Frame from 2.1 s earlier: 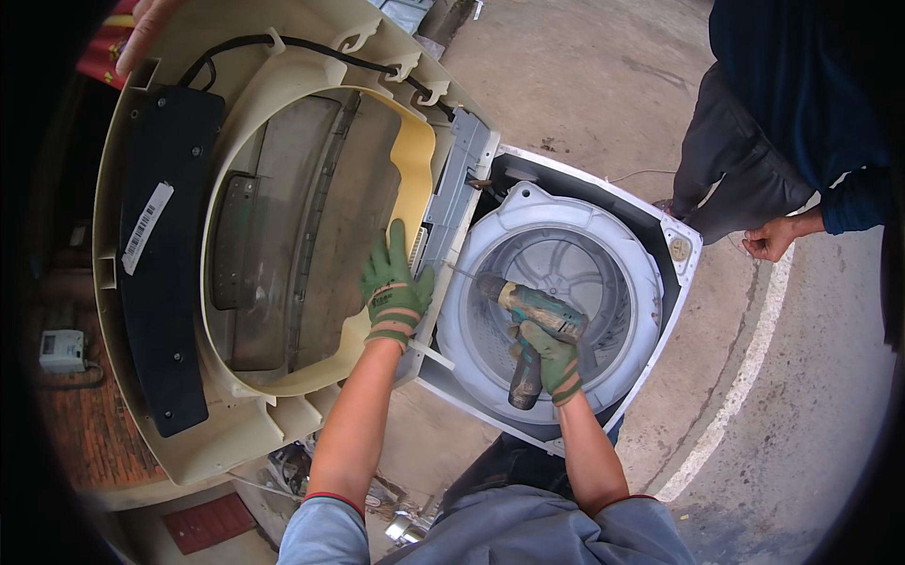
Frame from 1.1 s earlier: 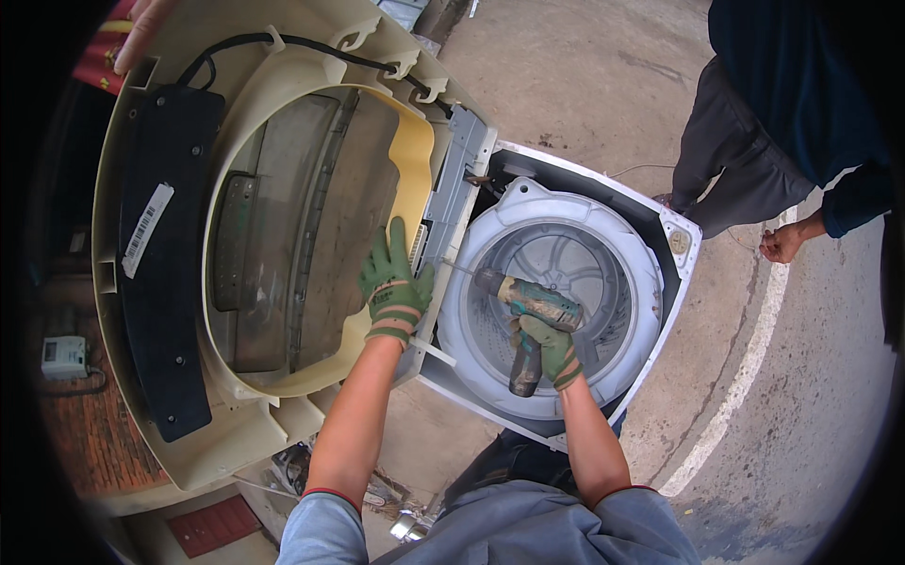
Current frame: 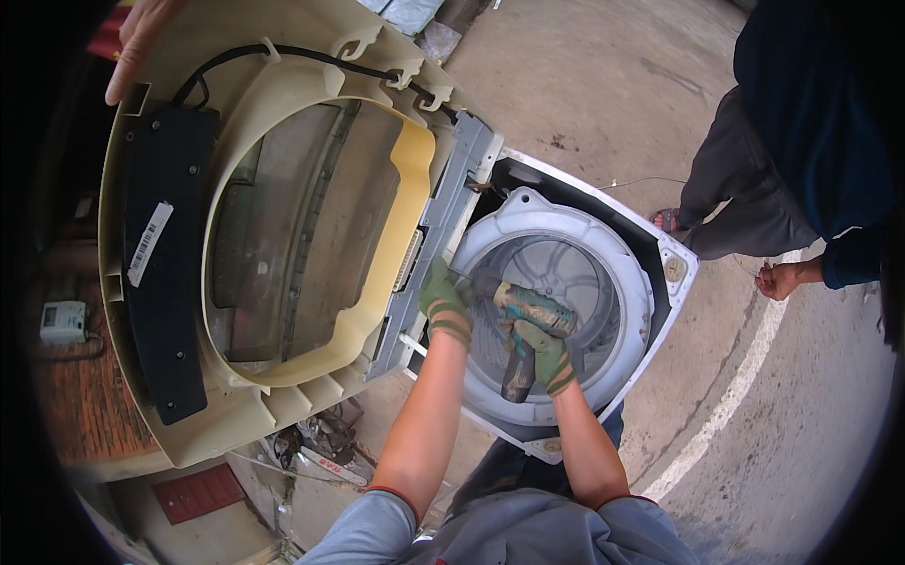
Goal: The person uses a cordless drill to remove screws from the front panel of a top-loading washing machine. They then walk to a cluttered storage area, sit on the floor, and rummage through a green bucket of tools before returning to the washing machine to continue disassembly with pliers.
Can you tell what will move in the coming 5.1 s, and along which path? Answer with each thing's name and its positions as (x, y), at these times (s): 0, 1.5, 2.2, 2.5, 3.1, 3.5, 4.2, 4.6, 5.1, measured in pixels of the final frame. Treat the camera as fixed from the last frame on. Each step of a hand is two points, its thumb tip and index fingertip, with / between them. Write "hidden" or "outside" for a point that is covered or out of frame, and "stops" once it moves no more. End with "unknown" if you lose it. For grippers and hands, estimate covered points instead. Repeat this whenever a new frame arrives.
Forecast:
teal cordless drill: (534, 309) (572, 189) (581, 186) (579, 183) (589, 198) (601, 216) (570, 212) stops
long gray metal plate: (436, 240) (436, 240) (436, 240) (436, 240) (436, 240) (436, 240) (436, 227) stops
left hand: (435, 262)/(445, 266) (453, 185)/(445, 177) (469, 187)/(457, 180) (466, 173)/(475, 166) (448, 148)/(462, 140) (479, 209)/(483, 203) (444, 215)/(434, 196) stops
right hand: (519, 327)/(514, 314) (554, 206)/(548, 192) (564, 202)/(559, 192) (563, 199)/(556, 187) (572, 217)/(568, 199) (589, 232)/(581, 220) (558, 219)/(550, 210) (564, 220)/(551, 222) (560, 218)/(546, 221)

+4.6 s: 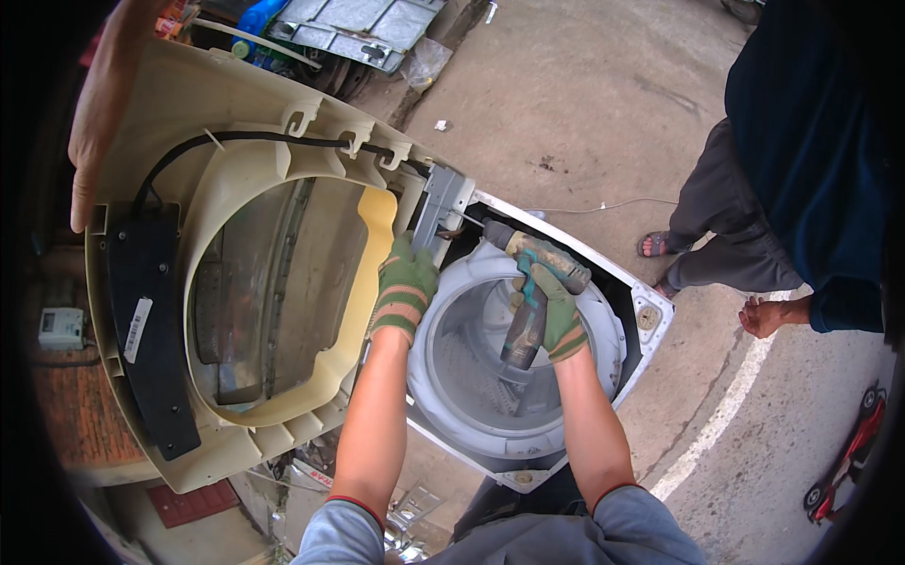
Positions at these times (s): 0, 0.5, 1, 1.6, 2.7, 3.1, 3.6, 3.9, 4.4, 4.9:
teal cordless drill: (543, 263) (540, 259) (541, 260) (542, 261) (550, 253) (553, 244) (551, 248) (550, 253) (549, 254) (601, 316)
long gray metal plate: (416, 261) (413, 261) (412, 283) (412, 283) (415, 280) (416, 292) (414, 261) (415, 248) (405, 301) (400, 306)
left hand: (422, 256)/(409, 239) (425, 259)/(416, 241) (369, 240)/(365, 242) (393, 240)/(378, 248) (457, 212)/(470, 214) (462, 211)/(472, 221) (462, 229)/(457, 217) (464, 219)/(462, 223) (452, 214)/(450, 216) (448, 209)/(449, 206)
right hand: (538, 267)/(526, 266) (535, 264)/(522, 265) (531, 268)/(524, 258) (530, 270)/(522, 268) (543, 265)/(533, 258) (549, 258)/(541, 252) (544, 261)/(537, 257) (540, 264)/(531, 259) (536, 266)/(530, 254) (592, 329)/(585, 311)

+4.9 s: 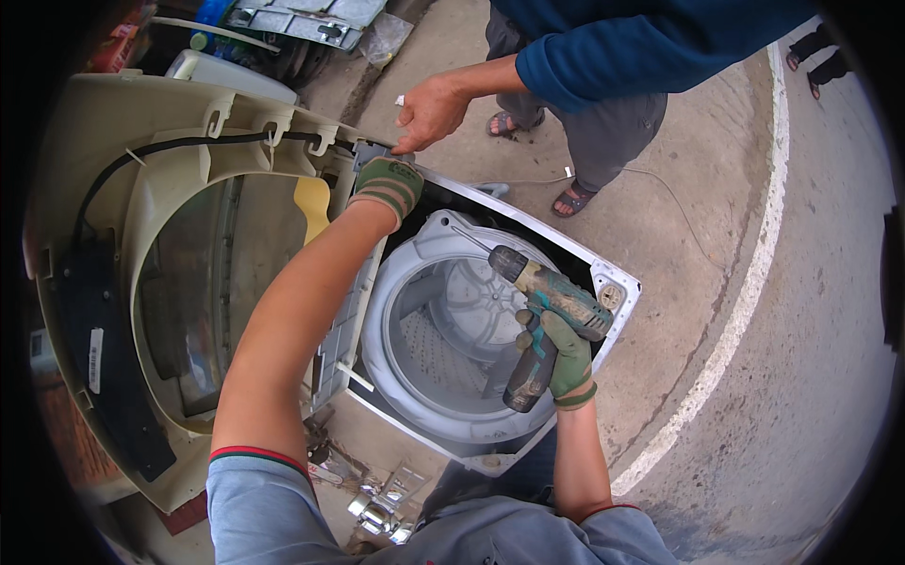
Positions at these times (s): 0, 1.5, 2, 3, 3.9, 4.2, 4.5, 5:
teal cordless drill: (560, 298) (684, 404) (684, 408) (685, 404) (681, 392) (591, 311) (588, 303) (594, 303)
long gray metal plate: (353, 294) (361, 277) (361, 277) (361, 277) (361, 277) (361, 277) (361, 277) (377, 271)
left hand: (397, 189)/(398, 186) (574, 335)/(571, 339) (560, 336)/(566, 336) (568, 351)/(558, 332) (564, 364)/(557, 335) (537, 374)/(530, 349) (410, 371)/(382, 349) (375, 367)/(360, 351)
right hand: (550, 313)/(542, 292) (677, 421)/(667, 396) (673, 427)/(662, 402) (672, 424)/(663, 399) (652, 427)/(660, 382) (612, 341)/(610, 289) (609, 335)/(610, 283) (617, 338)/(623, 282)

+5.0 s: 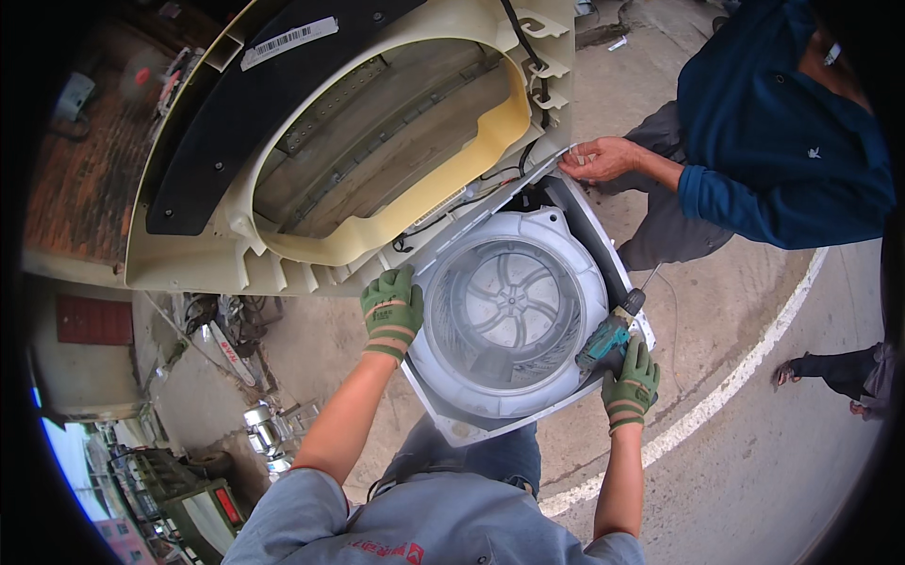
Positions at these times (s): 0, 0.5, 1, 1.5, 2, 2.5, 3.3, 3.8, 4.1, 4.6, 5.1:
long gray metal plate: (474, 215) (468, 212) (466, 225) (466, 230) (441, 266) (441, 266) (441, 266) (441, 266) (441, 266) (441, 266) (487, 207)
left hand: (415, 290)/(409, 269) (407, 278)/(406, 265) (418, 294)/(413, 277) (417, 324)/(403, 292) (348, 352)/(346, 330) (459, 408)/(459, 403) (468, 410)/(473, 400) (467, 402)/(470, 395) (466, 397)/(469, 387) (391, 341)/(372, 309) (472, 269)/(461, 218)
right hand: (609, 377)/(639, 336) (605, 375)/(635, 335) (605, 375)/(634, 336) (553, 407)/(564, 387) (519, 388)/(523, 376) (531, 394)/(538, 378) (530, 387)/(539, 376) (528, 383)/(533, 375) (523, 382)/(531, 371) (518, 380)/(527, 368) (500, 346)/(511, 332)

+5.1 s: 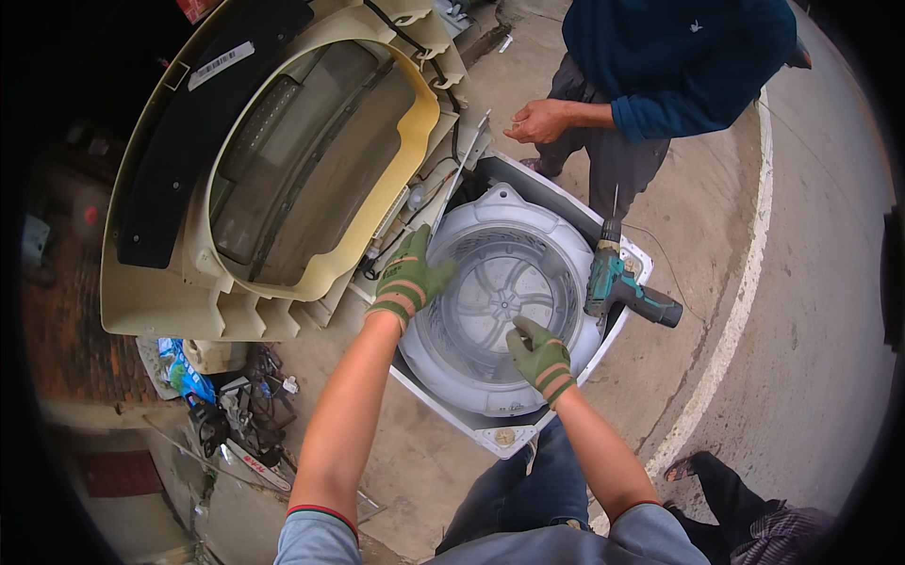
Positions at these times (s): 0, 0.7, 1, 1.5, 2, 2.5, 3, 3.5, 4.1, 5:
long gray metal plate: (443, 209) (463, 214) (471, 216) (477, 221) (479, 228) (478, 228) (482, 224) (455, 246) stops
left hand: (451, 268)/(423, 228) (460, 246)/(443, 231) (448, 213)/(442, 198) (450, 223)/(443, 206) (449, 230)/(444, 214) (448, 223)/(445, 217) (457, 221)/(451, 209) (456, 221)/(453, 210) (456, 223)/(452, 210) (454, 331)/(447, 307)
right hand: (510, 336)/(515, 321) (476, 177)/(480, 188) (482, 186)/(482, 190) (491, 196)/(496, 208) (492, 199)/(497, 213) (497, 208)/(501, 217) (509, 219)/(517, 210) (533, 299)/(531, 281) (557, 325)/(552, 307) (569, 367)/(564, 347)

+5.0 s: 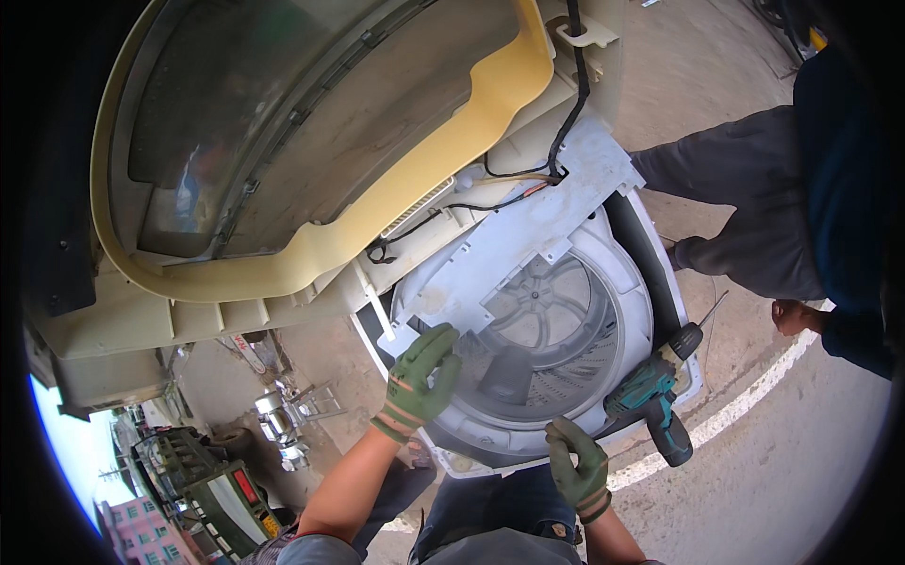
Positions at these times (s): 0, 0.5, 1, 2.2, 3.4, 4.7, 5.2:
teal cordless drill: (646, 386) (646, 386) (646, 386) (640, 363) (413, 349) (405, 322) (406, 328)
left hand: (452, 357)/(454, 330) (472, 442)/(478, 429) (482, 436)/(483, 418) (473, 436)/(478, 418) (371, 247)/(348, 161) (361, 227)/(351, 158) (360, 222)/(347, 158)
right hand: (553, 447)/(561, 423) (530, 440)/(532, 428) (535, 426)/(537, 417) (643, 400)/(679, 362) (403, 363)/(449, 329) (393, 333)/(424, 300) (393, 340)/(421, 310)

